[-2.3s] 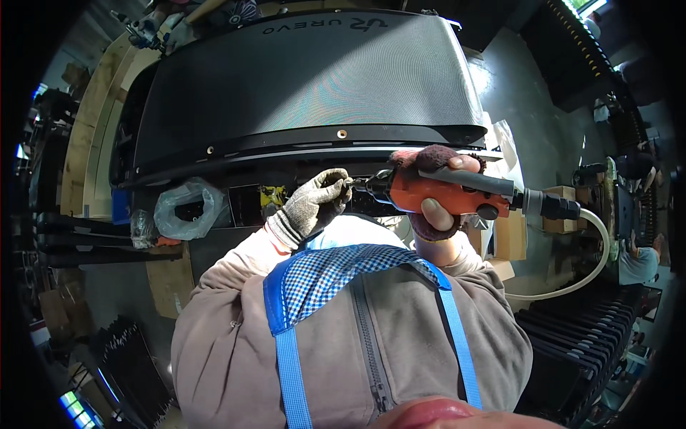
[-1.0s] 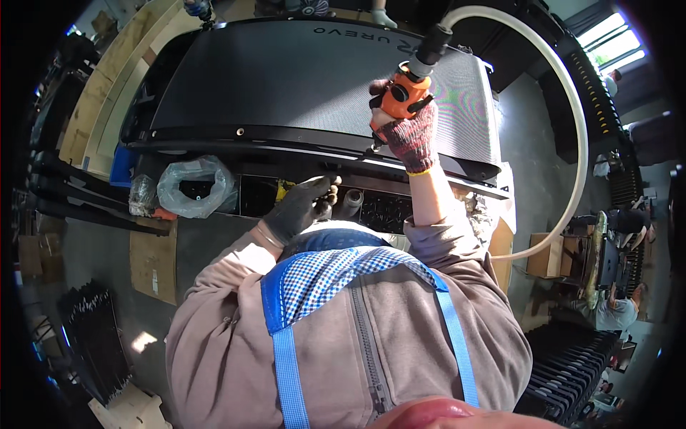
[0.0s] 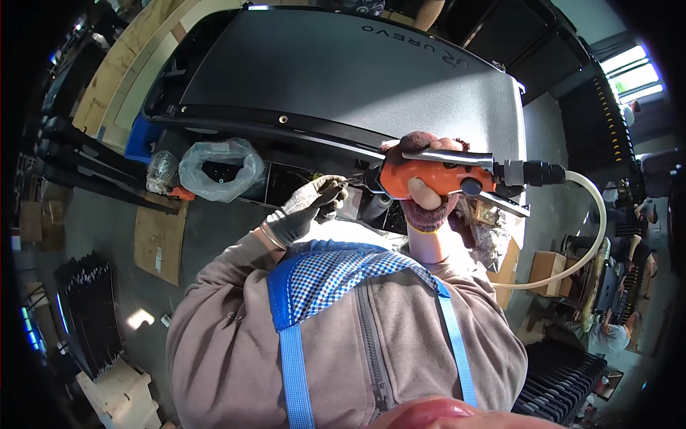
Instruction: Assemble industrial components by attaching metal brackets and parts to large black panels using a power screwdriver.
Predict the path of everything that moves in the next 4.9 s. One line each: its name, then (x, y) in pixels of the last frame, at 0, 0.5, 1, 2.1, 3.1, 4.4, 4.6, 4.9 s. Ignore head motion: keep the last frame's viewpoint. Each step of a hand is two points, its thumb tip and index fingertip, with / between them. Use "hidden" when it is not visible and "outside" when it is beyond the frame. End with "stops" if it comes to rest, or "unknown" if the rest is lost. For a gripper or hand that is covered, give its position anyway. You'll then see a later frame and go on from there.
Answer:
orange pneumatic screwdriver: (434, 175) (353, 171) (283, 119) (278, 60) (175, 120) (165, 66) (162, 74) (253, 115)
left hand: (336, 184)/(343, 181) (301, 173)/(311, 174) (276, 123)/(284, 121) (223, 160)/(235, 155) (201, 155)/(211, 150) (233, 163)/(239, 162) stops
right hand: (410, 186)/(434, 150) (341, 189)/(372, 142) (278, 122)/(308, 88) (273, 80)/(282, 57) (185, 133)/(190, 104) (165, 87)/(163, 67) (161, 93)/(163, 68) (268, 130)/(287, 94)

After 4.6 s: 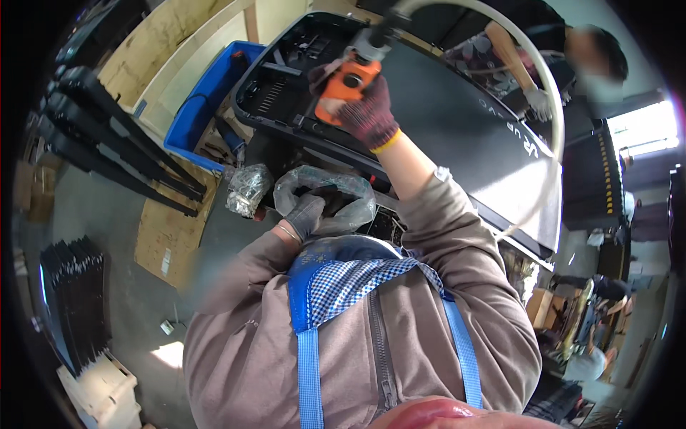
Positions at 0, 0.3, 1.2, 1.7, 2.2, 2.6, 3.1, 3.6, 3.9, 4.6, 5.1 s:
orange pneumatic screwdriver: (348, 84) (485, 202) (446, 279) stops
silver metal roller: hidden hidden hidden hidden hidden hidden (336, 415) (336, 415) (337, 416) (371, 414) outside
left hand: (331, 195)/(337, 187) (343, 200)/(353, 193) (405, 180)/(438, 169) (409, 174)/(438, 164) (409, 160)/(433, 154) (477, 277)/(493, 269) outside outside outside outside (418, 420)/(426, 420)
right hand: (326, 105)/(333, 71) (469, 210)/(483, 182) (440, 273)/(445, 276) (371, 312)/(378, 307) (380, 393)/(382, 396) (345, 423)/(341, 422) (326, 419)/(319, 414) (319, 408)/(311, 408) (317, 406)/(312, 408) (372, 403)/(373, 401) outside

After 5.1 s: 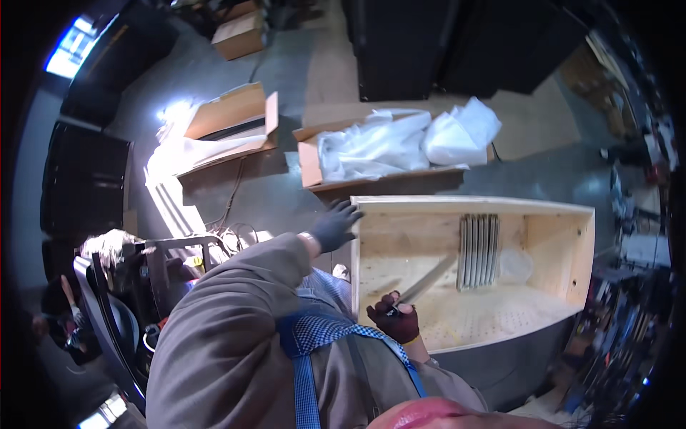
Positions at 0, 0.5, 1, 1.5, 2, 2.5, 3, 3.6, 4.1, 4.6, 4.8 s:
silver metal roller: (424, 283) (366, 179) (171, 119) (81, 169) (82, 218) (82, 255) hidden hidden hidden hidden hidden
blue and red cordless drill: (147, 273) (147, 273) (147, 273) (147, 273) (147, 273) (147, 273) (147, 273) (147, 273) (147, 273) (147, 273) (180, 275)
left hand: (353, 236)/(358, 211) (132, 247)/(125, 260) (135, 249)/(128, 261) (111, 259)/(109, 276) (92, 280)/(100, 292) (110, 281)/(107, 291) (99, 275)/(103, 286) (107, 276)/(108, 281) (99, 261)/(99, 266) (142, 277)/(146, 287) (181, 277)/(191, 284)
right hand: (405, 305)/(400, 296) (328, 194)/(327, 185) (154, 126)/(156, 132) (94, 178)/(95, 179) (89, 187)/(86, 190) (75, 232)/(74, 237) (83, 265)/(85, 272) (81, 262)/(83, 267) (84, 256)/(85, 261) (80, 248)/(80, 255) (70, 242)/(71, 246)

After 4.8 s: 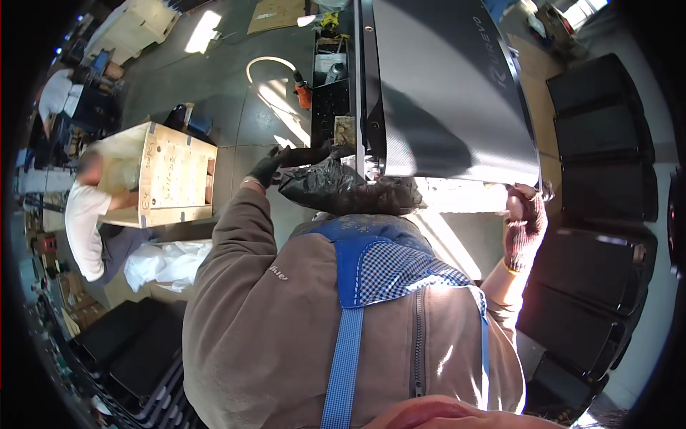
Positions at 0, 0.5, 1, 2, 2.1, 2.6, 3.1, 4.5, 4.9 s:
blue and red cordless drill: (311, 156) (310, 147) (268, 73) (428, 250) (426, 247) (421, 236) (415, 232) (476, 268) (497, 276)
long black bolt: hidden hidden hidden hidden hidden hidden hidden (414, 192) (475, 196)
left hand: (283, 157)/(282, 149) (295, 157)/(303, 146) (219, 125)/(213, 106) (346, 136)/(347, 134) (351, 138)/(352, 137) (345, 148)/(347, 147) (325, 106)/(330, 102) (419, 206)/(420, 199) (484, 206)/(486, 194)
right hand: (515, 201)/(515, 191) (412, 357)/(382, 347) (333, 188)/(334, 141) (417, 229)/(430, 217) (412, 225)/(426, 213) (400, 220)/(419, 206) (396, 216)/(420, 201) (450, 270)/(462, 246) (463, 274)/(475, 259)

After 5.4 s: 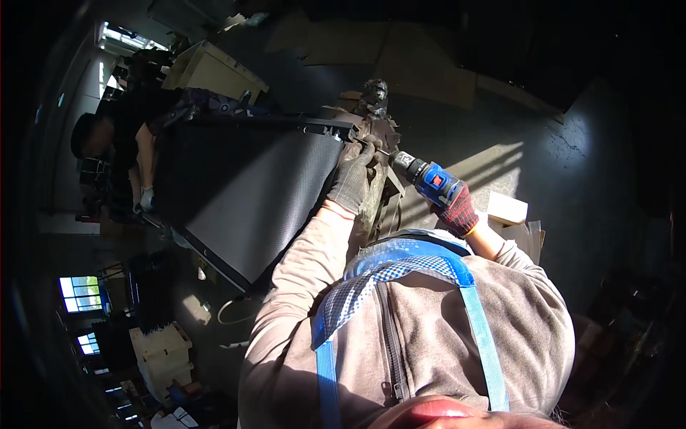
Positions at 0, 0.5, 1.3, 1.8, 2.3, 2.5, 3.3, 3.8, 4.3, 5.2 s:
blue and red cordless drill: (431, 180) (432, 176) (404, 158) (404, 153) (407, 159) (418, 169) (428, 182) (419, 165) (418, 151) (416, 151)
long black bolt: hidden hidden (264, 163) (264, 162) (278, 161) (322, 159) (354, 146) (357, 142) hidden hidden
left hand: (372, 144)/(374, 138) (369, 143)/(371, 136) (265, 158)/(272, 155) (264, 158)/(273, 155) (283, 157)/(289, 153) (328, 158)/(331, 156) (367, 145)/(369, 146) (370, 154)/(368, 149) (328, 168)/(323, 139) (334, 170)/(326, 138)
right hand: (427, 201)/(427, 177) (429, 193)/(422, 176) (408, 175)/(404, 162) (405, 173)/(401, 159) (405, 181)/(401, 166) (415, 194)/(411, 178) (426, 204)/(423, 181) (419, 183)/(414, 165) (423, 171)/(419, 153) (417, 171)/(414, 154)

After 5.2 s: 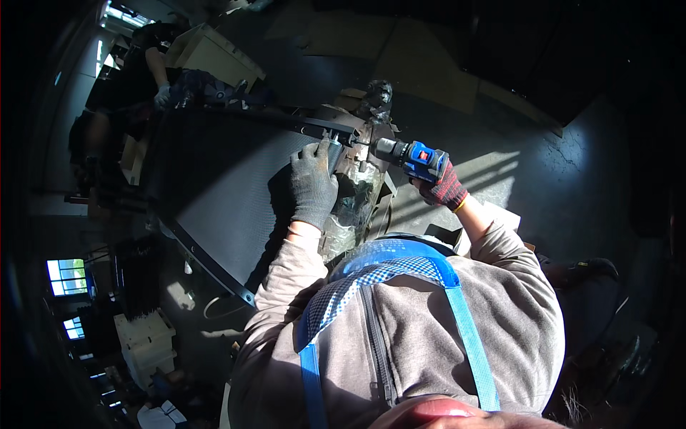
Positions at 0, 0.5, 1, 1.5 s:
blue and red cordless drill: (417, 160) (412, 159) (421, 232) (403, 295)
left hand: (330, 174)/(325, 140) (331, 173)/(324, 140) (319, 214)/(312, 193) (314, 262)/(308, 240)
right hand: (416, 180)/(414, 163) (411, 179)/(405, 168) (416, 247)/(409, 230) (394, 307)/(388, 288)

